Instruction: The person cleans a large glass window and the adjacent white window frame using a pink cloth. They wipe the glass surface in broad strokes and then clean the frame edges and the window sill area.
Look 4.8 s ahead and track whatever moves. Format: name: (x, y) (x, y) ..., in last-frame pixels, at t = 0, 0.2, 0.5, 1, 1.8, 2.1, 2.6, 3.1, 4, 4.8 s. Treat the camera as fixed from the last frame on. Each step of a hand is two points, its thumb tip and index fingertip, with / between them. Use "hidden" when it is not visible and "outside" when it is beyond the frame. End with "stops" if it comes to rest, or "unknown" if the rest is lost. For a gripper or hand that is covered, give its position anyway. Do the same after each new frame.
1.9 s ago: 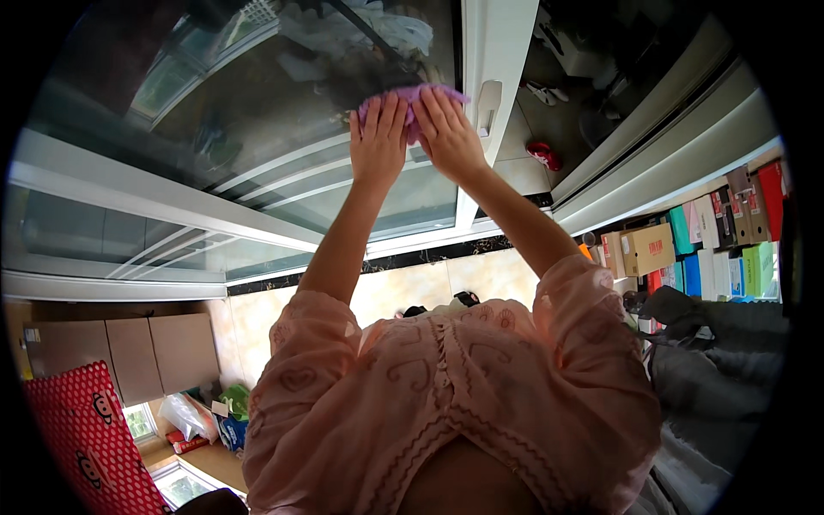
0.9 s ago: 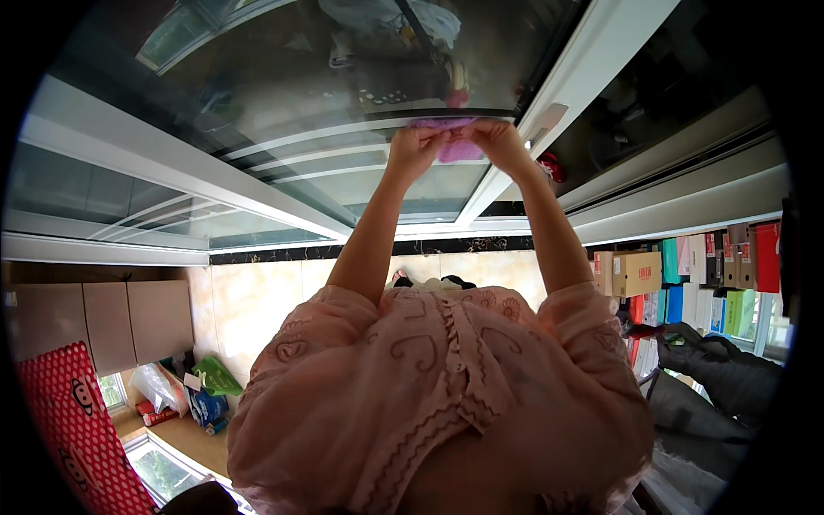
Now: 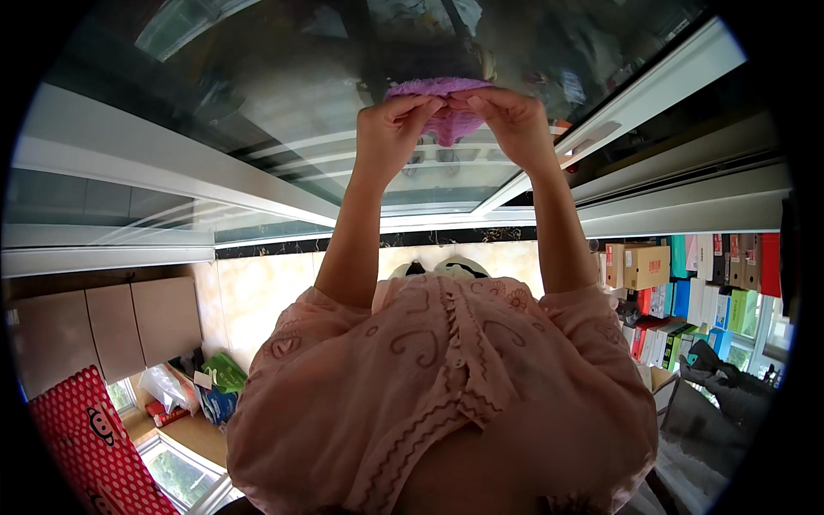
pink cleaning cloth: (444, 106) (439, 121) (417, 156) (370, 132) (349, 161) (348, 165) (282, 122) (323, 167) (407, 141) (475, 92)
left hand: (435, 105)/(436, 100) (426, 120)/(432, 116) (407, 160)/(410, 154) (360, 132)/(362, 125) (342, 161)/(346, 157) (342, 164)/(343, 164) (267, 123)/(267, 122) (319, 168)/(319, 167) (399, 143)/(403, 138) (465, 91)/(466, 88)
right hand: (469, 99)/(458, 94) (462, 117)/(451, 112) (434, 158)/(430, 157) (384, 123)/(382, 121) (361, 160)/(358, 157) (357, 161)/(358, 158) (293, 124)/(281, 117) (335, 170)/(328, 166) (428, 143)/(416, 137) (503, 96)/(488, 84)

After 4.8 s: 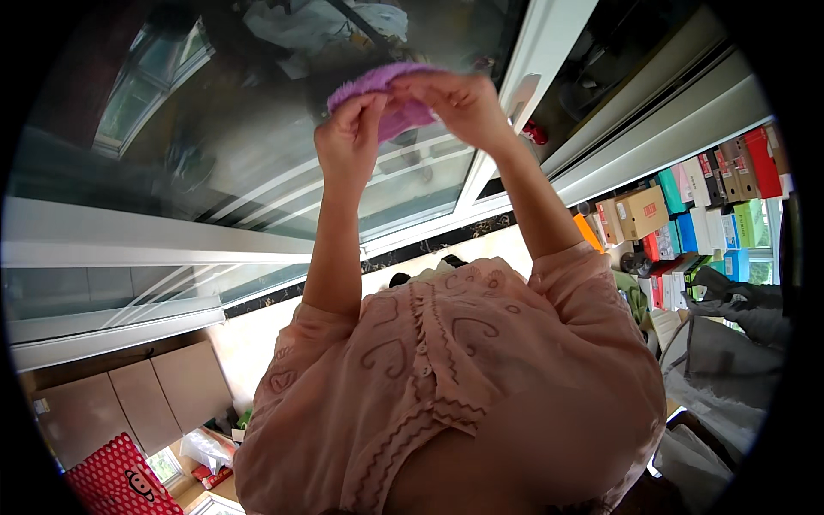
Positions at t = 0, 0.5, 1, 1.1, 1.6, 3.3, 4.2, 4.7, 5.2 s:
pink cleaning cloth: (390, 98) (429, 120) (432, 146) (436, 122) (441, 86) (498, 83) (504, 3) outside outside
left hand: (381, 101)/(382, 98) (422, 123)/(422, 120) (426, 147)/(423, 146) (429, 124)/(427, 121) (433, 88)/(435, 85) (481, 87)/(483, 84) (477, 5)/(477, 7) outside (332, 12)/(349, 14)
right hand: (418, 92)/(400, 86) (450, 118)/(435, 115) (448, 139)/(439, 139) (454, 118)/(442, 116) (469, 81)/(451, 74) (521, 84)/(504, 72) (542, 14)/outside outside (424, 8)/outside

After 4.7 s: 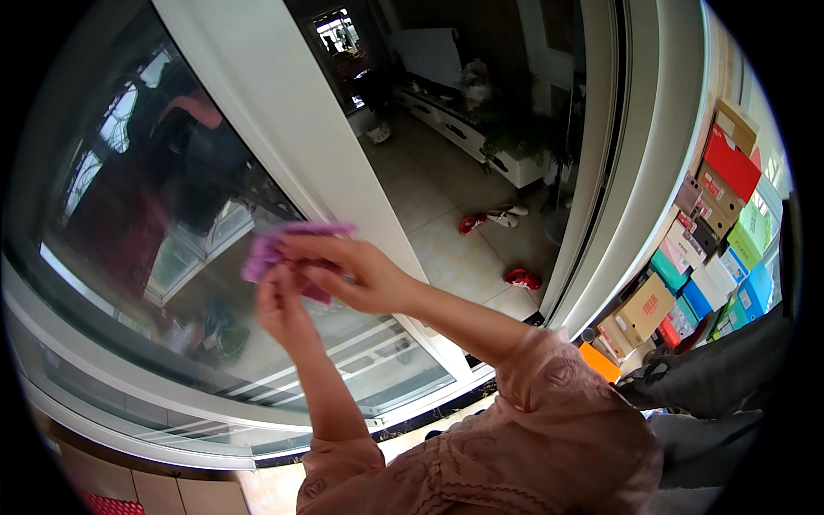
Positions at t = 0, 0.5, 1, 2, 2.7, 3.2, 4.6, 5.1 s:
pink cleaning cloth: (291, 255) (268, 275) (319, 352) (293, 330) (215, 317) (253, 347) (279, 369) (218, 334)
left hand: (283, 272)/(291, 266) (253, 297)/(266, 291) (314, 361)/(320, 357) (291, 340)/(296, 336) (213, 324)/(218, 318) (252, 353)/(255, 348) (278, 373)/(279, 371) (222, 336)/(223, 333)
right hand: (318, 274)/(292, 245) (286, 298)/(258, 266) (335, 362)/(313, 349) (301, 334)/(287, 323) (220, 322)/(201, 299) (255, 351)/(243, 339) (277, 372)/(267, 366) (223, 334)/(211, 322)

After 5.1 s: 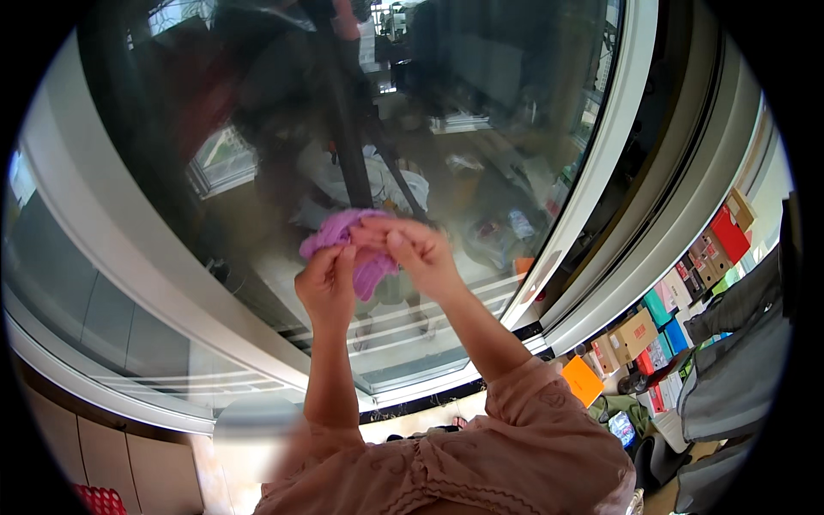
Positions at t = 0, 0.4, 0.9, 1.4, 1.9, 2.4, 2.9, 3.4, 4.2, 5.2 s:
pink cleaning cloth: (357, 245) (373, 290) (386, 304) (388, 286) (391, 302) (371, 262) (378, 307) (345, 244) (363, 296) (239, 337)
left hand: (348, 250)/(348, 248) (365, 298)/(366, 295) (380, 308)/(379, 308) (383, 292)/(385, 289) (388, 303)/(386, 302) (360, 271)/(360, 267) (369, 311)/(372, 308) (333, 250)/(334, 244) (343, 297)/(349, 296) (223, 349)/(229, 334)
right hand: (389, 241)/(364, 225) (397, 286)/(377, 277) (407, 298)/(391, 291) (414, 278)/(396, 272) (414, 294)/(400, 287) (396, 261)/(380, 246) (392, 305)/(379, 296) (375, 238)/(351, 215) (382, 293)/(376, 298) (272, 343)/(256, 314)

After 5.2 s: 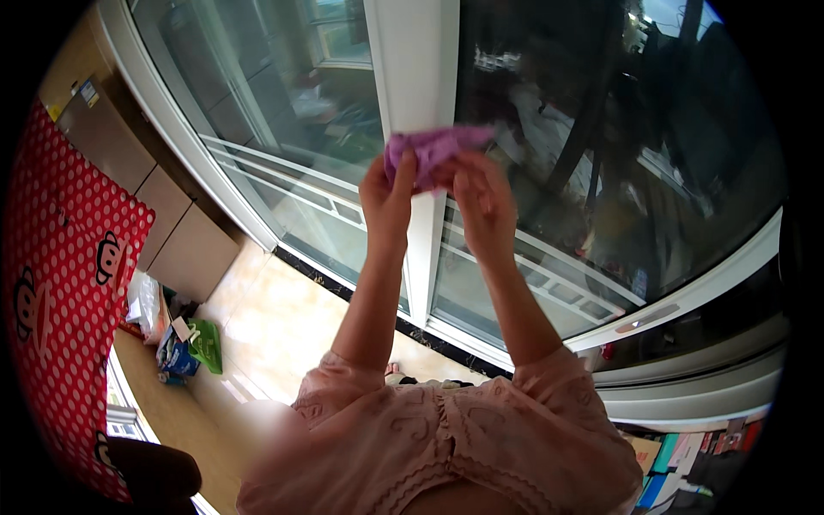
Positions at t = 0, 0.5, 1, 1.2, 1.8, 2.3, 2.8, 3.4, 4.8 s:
pink cleaning cloth: (430, 153) (416, 106) (416, 187) (416, 78) (418, 182) (421, 94) (422, 187) (429, 106) (423, 199)
left hand: (407, 153)/(416, 149) (405, 106)/(401, 102) (405, 184)/(406, 175) (401, 99)/(400, 89) (404, 182)/(410, 174) (407, 106)/(407, 97) (411, 190)/(415, 185) (417, 118)/(418, 109) (412, 200)/(414, 196)
right hand: (461, 175)/(462, 146) (436, 123)/(431, 109) (427, 191)/(429, 185) (429, 112)/(432, 92) (429, 191)/(425, 183) (432, 129)/(432, 101) (433, 204)/(429, 194) (442, 136)/(442, 113) (433, 215)/(433, 200)

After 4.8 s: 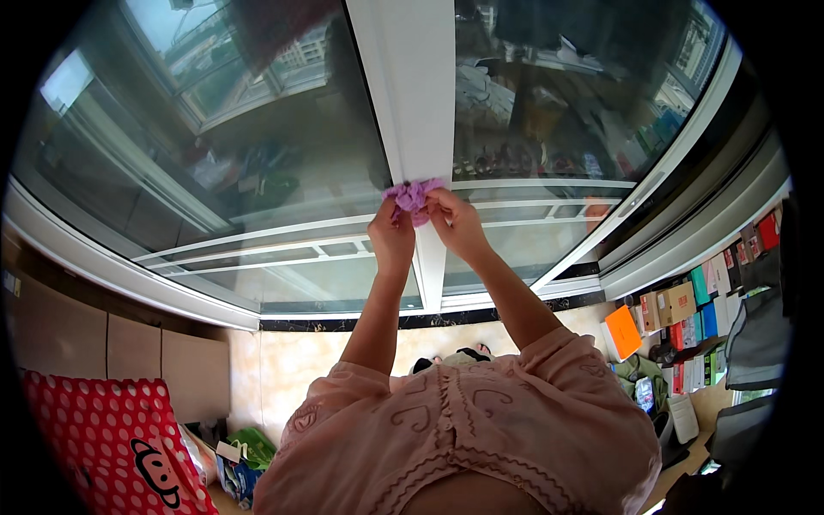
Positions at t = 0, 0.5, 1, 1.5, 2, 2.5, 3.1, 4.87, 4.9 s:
pink cleaning cloth: (413, 198) (438, 97) (442, 202) (448, 208) (434, 199) (428, 235) (418, 233) (214, 227) (224, 229)
left hand: (403, 205)/(402, 200) (439, 106)/(430, 101) (438, 206)/(431, 203) (401, 196)/(406, 200) (420, 201)/(424, 198) (417, 234)/(418, 230) (417, 238)/(415, 230) (223, 212)/(199, 214) (239, 212)/(213, 214)
right hand: (431, 209)/(424, 194) (451, 98)/(454, 85) (449, 199)/(452, 190) (477, 194)/(485, 195) (442, 198)/(435, 186) (434, 231)/(430, 221) (428, 235)/(416, 225) (413, 192)/(398, 187) (407, 193)/(392, 188)

